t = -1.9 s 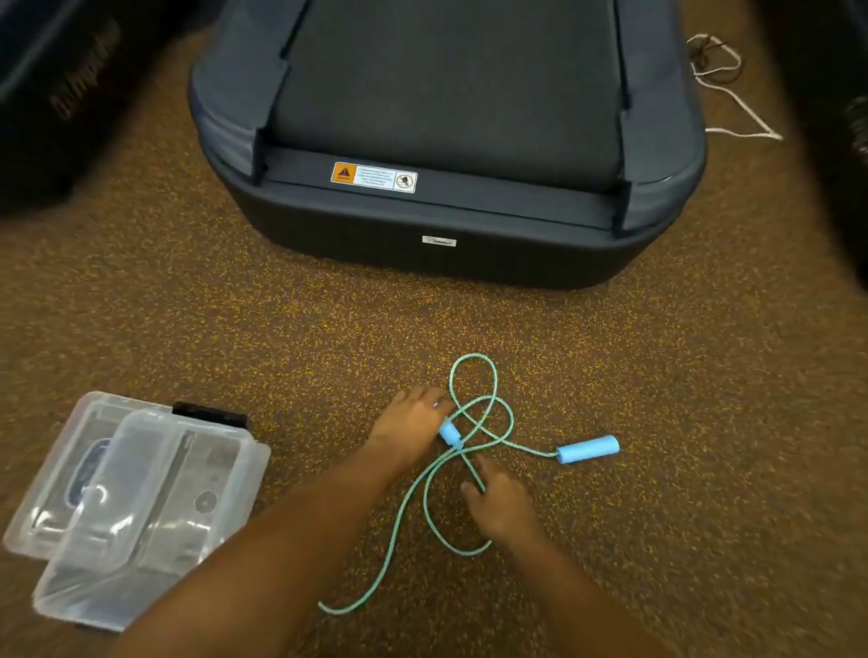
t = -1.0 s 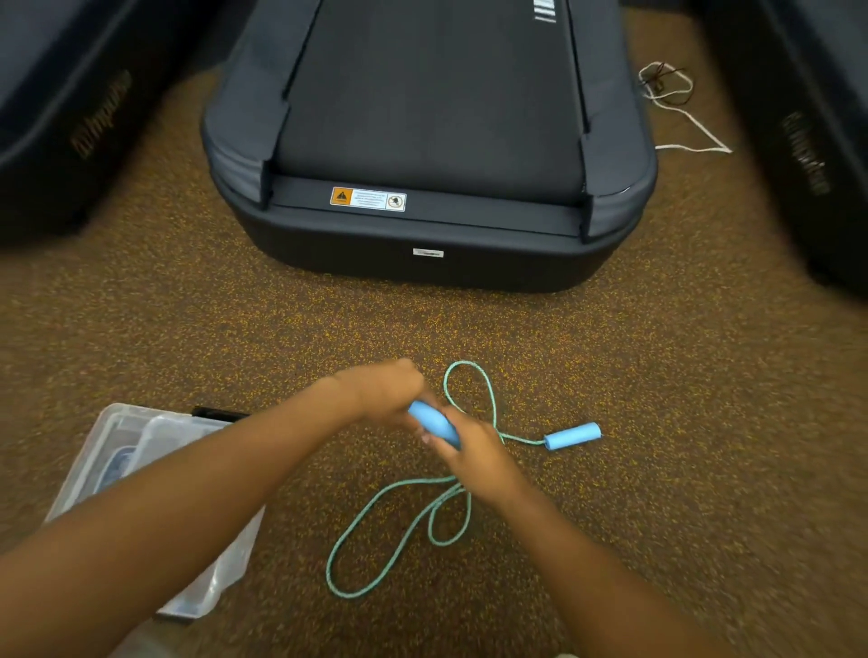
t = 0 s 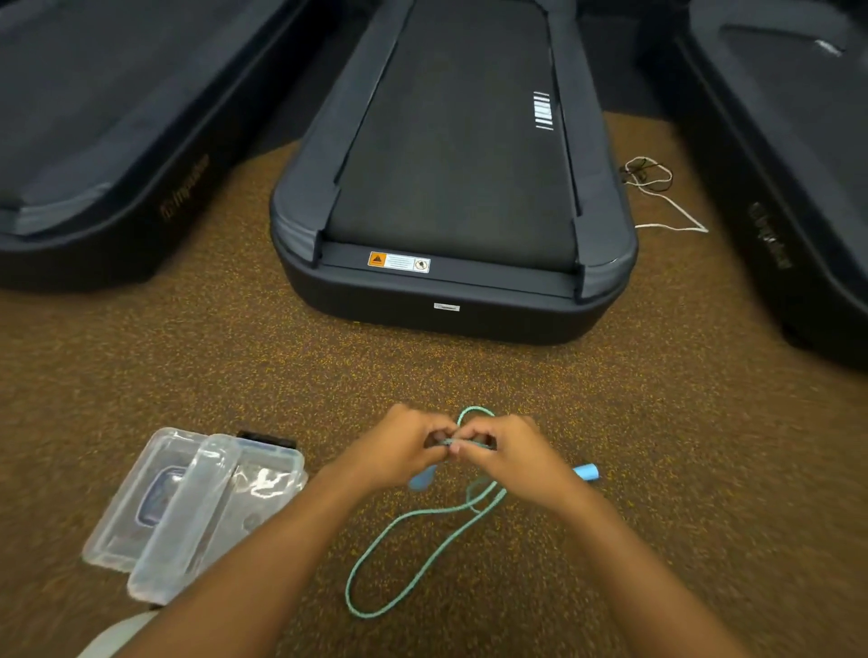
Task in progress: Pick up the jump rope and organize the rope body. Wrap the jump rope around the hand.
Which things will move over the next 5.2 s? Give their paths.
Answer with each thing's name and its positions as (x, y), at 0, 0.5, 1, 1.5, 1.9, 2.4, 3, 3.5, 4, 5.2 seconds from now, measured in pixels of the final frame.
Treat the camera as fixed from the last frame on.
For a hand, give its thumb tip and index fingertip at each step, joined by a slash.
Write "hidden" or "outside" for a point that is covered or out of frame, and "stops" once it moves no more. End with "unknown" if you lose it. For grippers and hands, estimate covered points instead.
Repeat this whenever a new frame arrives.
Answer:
green jump rope with blue handles: (475, 498) (489, 430) (420, 618) outside outside outside outside outside outside (368, 640)
left hand: (456, 452)/(453, 451) (445, 478)/(454, 472) (441, 520)/(484, 531) outside outside (426, 618)/(497, 630) (397, 578)/(457, 550) (424, 592)/(475, 589) (456, 619)/outside (402, 567)/(461, 517)
right hand: (454, 449)/(453, 454) (527, 428)/(527, 437) (486, 484)/(470, 478) (478, 529)/(463, 534) (475, 535)/(462, 537) (460, 614)/(437, 637) outside (428, 654)/outside (453, 558)/(437, 563) (417, 631)/outside

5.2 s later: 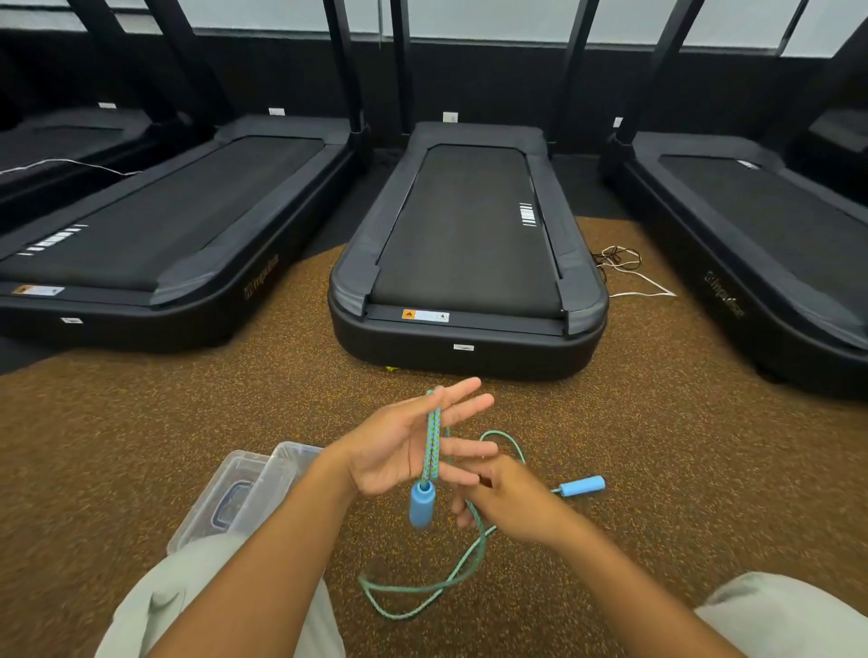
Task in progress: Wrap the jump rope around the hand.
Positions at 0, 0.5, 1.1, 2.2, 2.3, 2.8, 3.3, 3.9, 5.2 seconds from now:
green jump rope with blue handles: (431, 461) (426, 448) (421, 448) (450, 478) (449, 479) (442, 463) (433, 451) (426, 437) (458, 473)
left hand: (452, 394)/(482, 389) (430, 373)/(460, 369) (433, 382)/(460, 376) (482, 431)/(515, 459) (484, 434)/(516, 459) (469, 412)/(503, 412) (450, 390)/(479, 383) (437, 380)/(464, 370) (483, 421)/(519, 438)
right hand: (459, 480)/(449, 505) (431, 486)/(437, 520) (448, 445)/(460, 463) (476, 414)/(472, 415) (478, 413)/(475, 414) (468, 464)/(450, 474) (435, 495)/(428, 517) (434, 496)/(452, 522) (482, 424)/(481, 421)

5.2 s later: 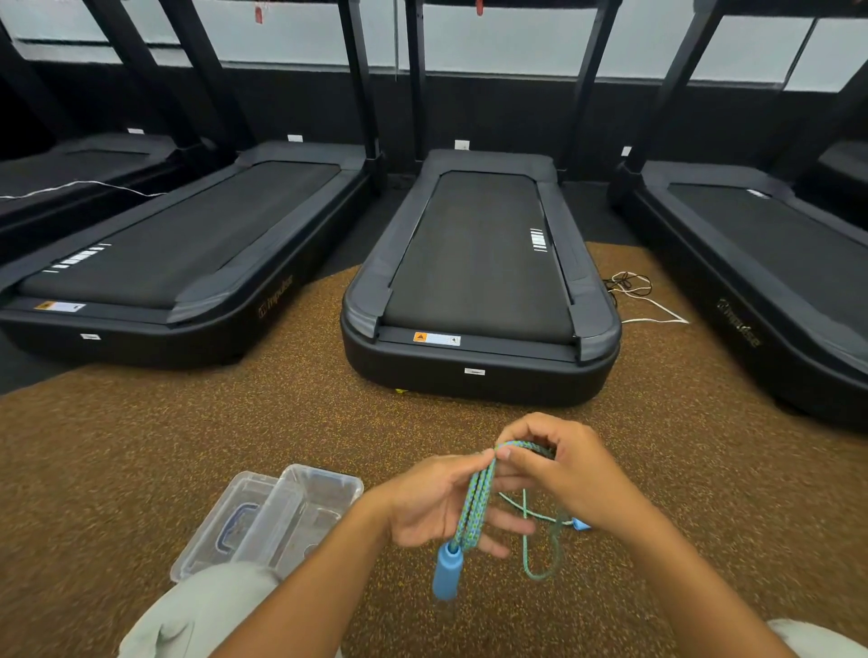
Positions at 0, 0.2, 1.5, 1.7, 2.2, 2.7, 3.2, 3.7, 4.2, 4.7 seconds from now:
green jump rope with blue handles: (475, 506) (473, 511) (459, 480) (455, 476) (454, 476) (469, 488) (481, 505) (486, 518) (465, 491) (446, 467)
left hand: (500, 452)/(537, 470) (509, 473)/(538, 488) (479, 434)/(511, 436) (475, 429)/(506, 429) (468, 425)/(500, 433) (475, 413)/(528, 477) (505, 449)/(546, 492) (516, 475)/(554, 509) (491, 454)/(535, 467) (462, 420)/(503, 427)
right hand: (500, 455)/(499, 452) (499, 456)/(496, 454) (448, 551)/(443, 574) (435, 557)/(447, 589) (453, 525)/(490, 546) (491, 468)/(496, 471) (503, 457)/(496, 453) (505, 449)/(500, 448) (490, 468)/(468, 473) (450, 507)/(431, 510)

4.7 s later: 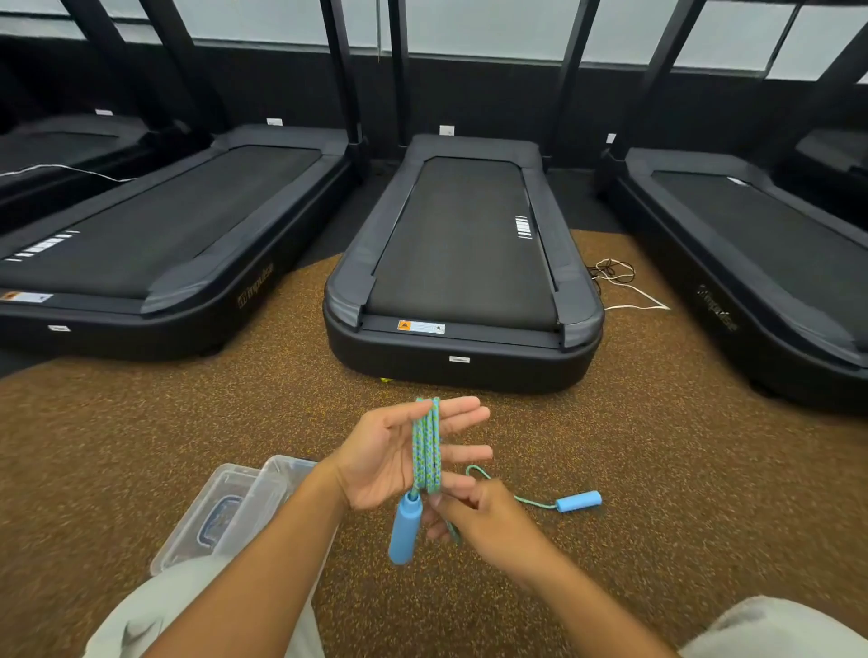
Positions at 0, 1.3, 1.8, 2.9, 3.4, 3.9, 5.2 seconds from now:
green jump rope with blue handles: (427, 454) (459, 471) (471, 487) (455, 478) (442, 456) (439, 456) (447, 461)
left hand: (443, 407)/(485, 413) (469, 416)/(514, 444) (489, 431)/(529, 469) (474, 435)/(516, 449) (451, 403)/(494, 409) (447, 403)/(486, 411) (454, 406)/(491, 417)
right hand: (432, 495)/(413, 498) (488, 426)/(483, 428) (492, 420)/(490, 427) (475, 506)/(476, 520) (442, 521)/(437, 537) (445, 535)/(445, 555) (468, 463)/(471, 479)

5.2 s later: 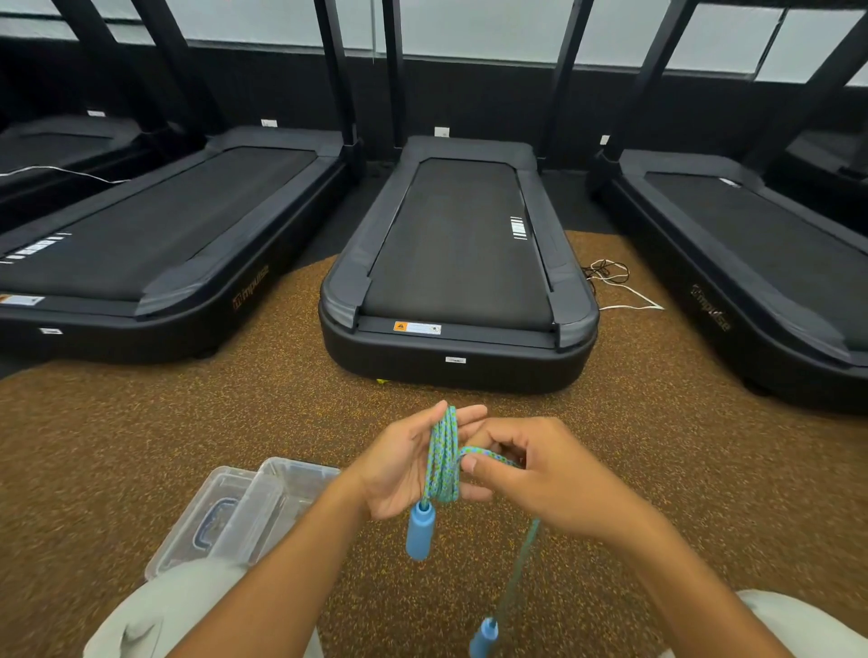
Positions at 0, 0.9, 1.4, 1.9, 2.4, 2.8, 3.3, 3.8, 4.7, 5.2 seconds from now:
green jump rope with blue handles: (443, 461) (465, 493) (462, 494) (451, 469) (430, 434) (427, 432) (439, 441) (459, 463) (472, 489) (464, 504)
left hand: (450, 406)/(487, 416) (494, 440)/(529, 460) (496, 454)/(536, 485) (472, 422)/(517, 428) (428, 384)/(457, 373) (421, 382)/(451, 372) (433, 390)/(457, 384) (460, 402)/(494, 417) (496, 424)/(538, 437) (507, 464)/(549, 486)
right hand: (464, 463)/(467, 479) (488, 443)/(481, 437) (496, 438)/(484, 435) (470, 484)/(458, 495) (444, 499)/(442, 521) (441, 491)/(451, 514) (454, 474)/(467, 491) (468, 452)/(466, 447) (483, 451)/(484, 442) (498, 443)/(494, 432)

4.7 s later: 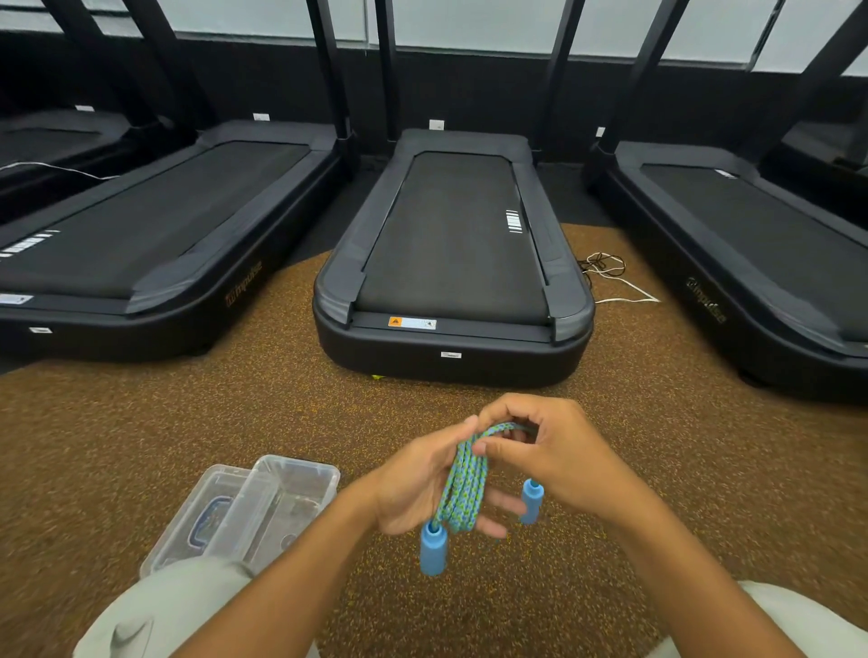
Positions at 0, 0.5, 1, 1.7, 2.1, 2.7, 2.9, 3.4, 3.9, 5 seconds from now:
green jump rope with blue handles: (464, 486) (457, 501) (450, 486) (431, 427) (417, 417) (425, 432) (434, 457) (436, 484) (431, 496) (445, 468)
left hand: (488, 420)/(532, 432) (499, 460)/(542, 481) (486, 441)/(533, 450) (430, 380)/(459, 366) (404, 373)/(430, 359) (429, 388)/(440, 371) (454, 409)/(467, 406) (446, 398)/(473, 486) (448, 404)/(479, 503) (455, 455)/(457, 442)
right hand: (475, 447)/(476, 438) (491, 438)/(487, 428) (495, 437)/(485, 440) (458, 475)/(449, 490) (438, 480)/(437, 495) (452, 495)/(455, 495) (457, 481)/(456, 465) (456, 488)/(428, 430) (458, 497)/(444, 466) (458, 461)/(456, 442)

